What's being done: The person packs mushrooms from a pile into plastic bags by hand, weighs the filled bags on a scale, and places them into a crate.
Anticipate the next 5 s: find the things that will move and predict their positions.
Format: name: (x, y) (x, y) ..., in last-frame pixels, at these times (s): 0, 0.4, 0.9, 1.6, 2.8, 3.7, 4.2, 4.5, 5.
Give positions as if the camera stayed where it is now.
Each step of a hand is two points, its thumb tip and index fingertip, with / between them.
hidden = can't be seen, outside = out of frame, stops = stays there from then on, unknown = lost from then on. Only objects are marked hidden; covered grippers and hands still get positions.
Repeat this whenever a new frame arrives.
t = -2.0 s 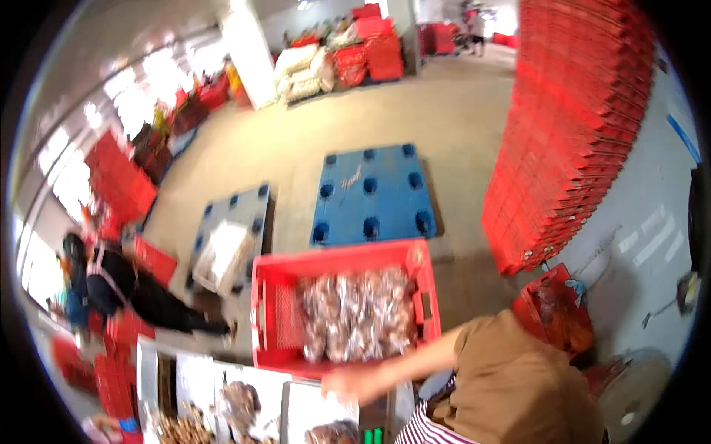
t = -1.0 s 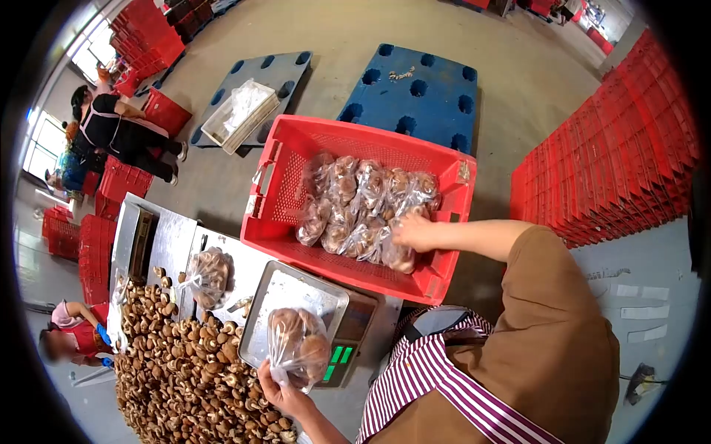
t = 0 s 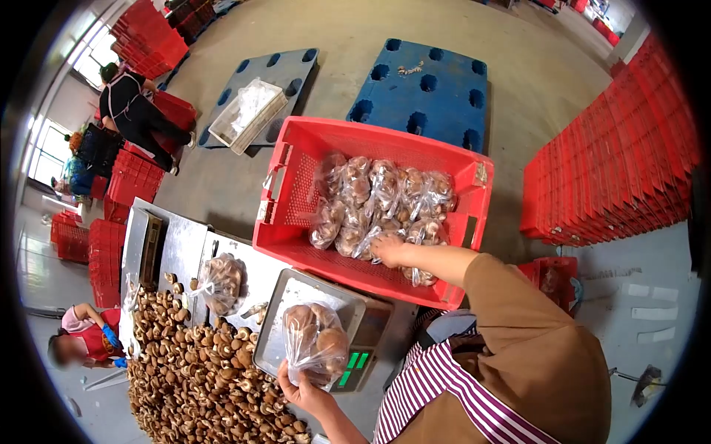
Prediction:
tied clear bag of mushrooms: (314, 345) (360, 278) (414, 253) hidden (422, 252) hidden hidden hidden hidden
tied clear bag of mushrooms: (222, 283) (222, 283) (222, 283) (218, 290) (368, 234) hidden hidden hidden hidden
handful of shiitake mushrooms: hidden hidden hidden hidden hidden hidden hidden (234, 396) (284, 407)
left hand: (299, 368)/(289, 361) (334, 300)/(333, 290) (390, 249)/(391, 238) (356, 390)/(353, 384) (360, 369)/(358, 363) (326, 407)/(338, 410) (290, 412)/(296, 408) (260, 408)/(263, 391) (273, 402)/(275, 397)
right hand: (389, 259)/(371, 248) (423, 260)/(416, 252) (429, 259)/(429, 247) (223, 284)/(210, 276) (362, 214)/(354, 214) (214, 323)/(212, 318) (201, 331)/(202, 327) (224, 390)/(230, 384) (171, 330)/(167, 325)

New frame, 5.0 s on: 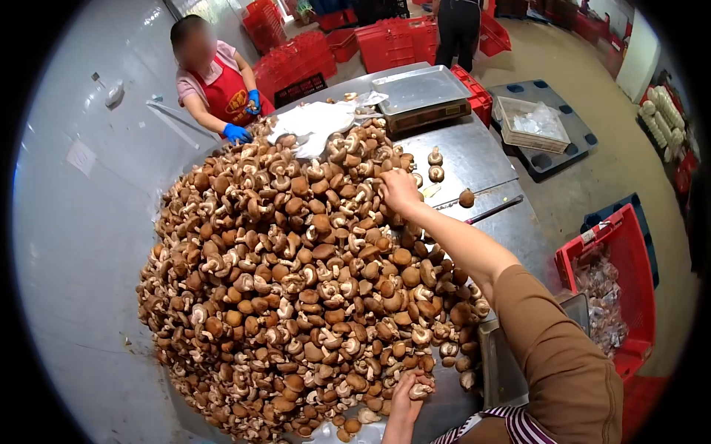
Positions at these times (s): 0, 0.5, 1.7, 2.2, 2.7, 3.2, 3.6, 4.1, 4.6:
handful of shiitake mushrooms: (419, 390) (437, 380) (445, 373) (448, 375) (447, 381) (439, 384) (444, 388) (435, 402) (428, 425)
left hand: (409, 374)/(420, 373) (411, 356)/(438, 345) (434, 361)/(442, 348) (434, 362)/(446, 351) (436, 367)/(446, 360) (431, 371)/(440, 361) (416, 376)/(442, 360) (417, 396)/(440, 380) (415, 423)/(429, 402)
right hand: (383, 187)/(382, 178) (417, 294)/(405, 295) (431, 243)/(423, 239) (377, 257)/(371, 238) (382, 263)/(388, 264) (382, 239)/(383, 234) (426, 323)/(422, 315) (388, 360)/(385, 344) (396, 335)/(376, 312)

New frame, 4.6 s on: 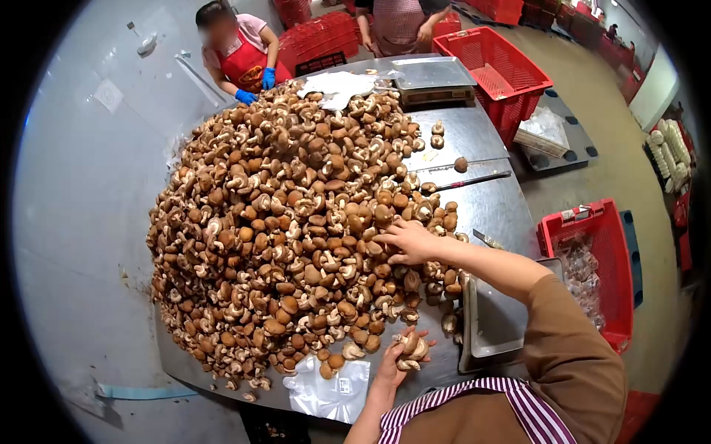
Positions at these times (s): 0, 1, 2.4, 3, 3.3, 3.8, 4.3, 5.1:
handful of shiitake mushrooms: (411, 350) (395, 339) outside hidden hidden hidden hidden hidden
clear plastic bag with handles: hidden hidden hidden (317, 409) (332, 399) (352, 394) (414, 365) (420, 343)
left hand: (399, 344)/(414, 328) (373, 327)/(405, 319) outside (354, 442)/(349, 437) (318, 409)/(310, 403) (307, 386)/(297, 379) (366, 356)/(385, 345) (383, 354)/(391, 351)
right hand: (389, 258)/(374, 235) (376, 207)/(368, 215) outside (358, 421)/(349, 415) (350, 393)/(345, 390) (379, 396)/(375, 391) (423, 384)/(413, 375) (451, 340)/(444, 337)

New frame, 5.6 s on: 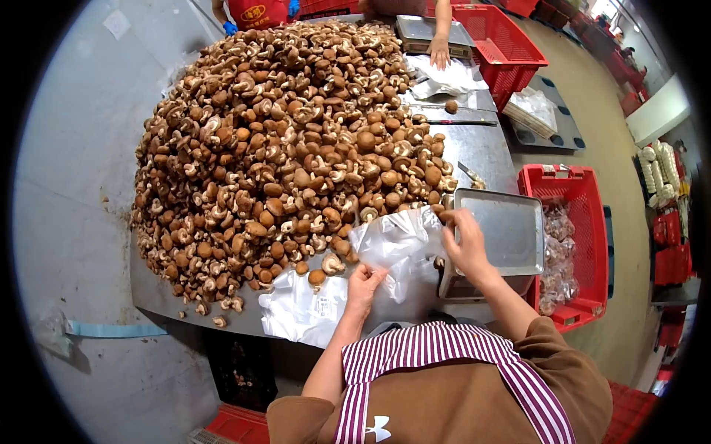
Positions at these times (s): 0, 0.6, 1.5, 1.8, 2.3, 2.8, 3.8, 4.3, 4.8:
clear plastic bag with handles: (398, 253) (404, 276) (392, 298) (405, 299) (409, 291) (403, 291) (399, 295) (414, 298) (404, 294)
round brown shiitake mushroom: hidden hidden (364, 241) (374, 238) (389, 234) (378, 250) (389, 249) stops
left hand: (385, 270)/(381, 271) (404, 298)/(399, 305) (357, 314)/(346, 306) (391, 254)/(376, 237) (390, 246)/(384, 224) (383, 250)/(378, 239) (376, 228)/(378, 228) (405, 296)/(409, 275) (344, 300)/(347, 297)
right hand: (441, 232)/(444, 222) (401, 300)/(405, 291) (415, 292)/(419, 298) (415, 316)/(421, 318) (420, 311)/(425, 317) (414, 308)/(420, 312) (413, 308)/(418, 311) (419, 295)/(416, 296) (453, 274)/(451, 271)

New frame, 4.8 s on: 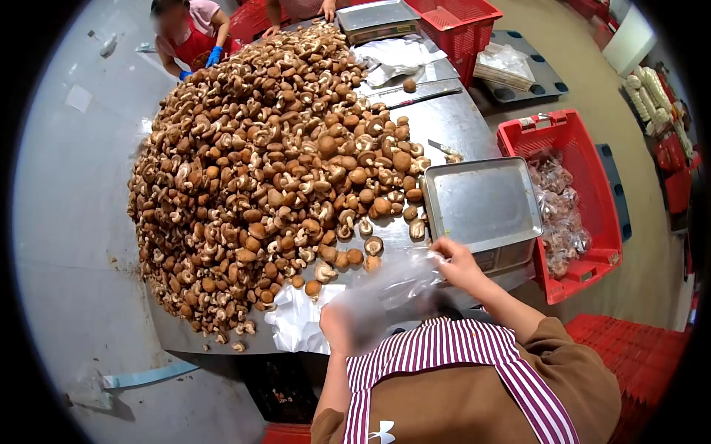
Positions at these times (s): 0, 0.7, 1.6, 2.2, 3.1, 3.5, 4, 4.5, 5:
clear plastic bag with handles: (391, 289) (387, 290) (337, 221) (334, 227) (360, 266) (358, 277) (370, 271) (356, 272) (347, 278)
left hand: (337, 305)/(340, 301) (346, 303)/(354, 295) (293, 224)/(305, 221) (314, 225)/(319, 222) (310, 293)/(321, 290) (317, 295)/(328, 289) (343, 292)/(351, 284) (318, 297)/(321, 284) (320, 292)/(318, 277)
right hand: (433, 260)/(431, 257) (417, 254)/(406, 258) (348, 171)/(353, 183) (334, 196)/(337, 192) (403, 239)/(392, 238) (409, 242)/(398, 238) (358, 221)/(355, 205) (352, 221)/(352, 204) (332, 238)/(322, 228)

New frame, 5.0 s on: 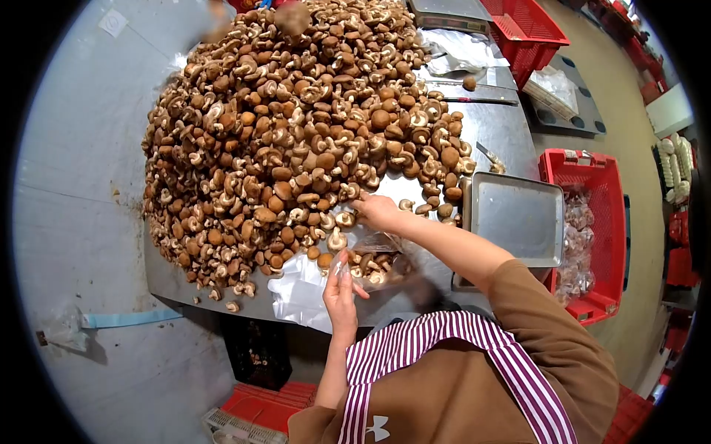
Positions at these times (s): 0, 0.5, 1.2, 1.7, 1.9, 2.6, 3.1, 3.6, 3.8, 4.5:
clear plastic bag with handles: (378, 264) (379, 263) (495, 233) (538, 238) (540, 239) (566, 243) (557, 238) (550, 237) (548, 237) (556, 240)
large brown shiitake mushroom: hidden hidden (486, 240) (528, 245) (529, 244) (529, 244) (530, 243) (513, 259) (420, 252) hidden
left hand: (347, 273)/(346, 256) (343, 272)/(341, 254) (447, 281)/(459, 250) (498, 245)/(496, 228) (496, 249)/(490, 230) (547, 254)/(553, 247) (536, 249)/(538, 234) (532, 264)/(532, 243) (439, 256)/(422, 243) (534, 246)/(530, 247)
right hand: (363, 217)/(355, 204) (376, 255)/(365, 230) (545, 212)/(538, 214) (575, 246)/(575, 231) (571, 255)/(578, 231) (577, 276)/(590, 242) (571, 267)/(584, 240) (573, 262)/(583, 235) (568, 264)/(580, 236) (582, 247)/(575, 246)

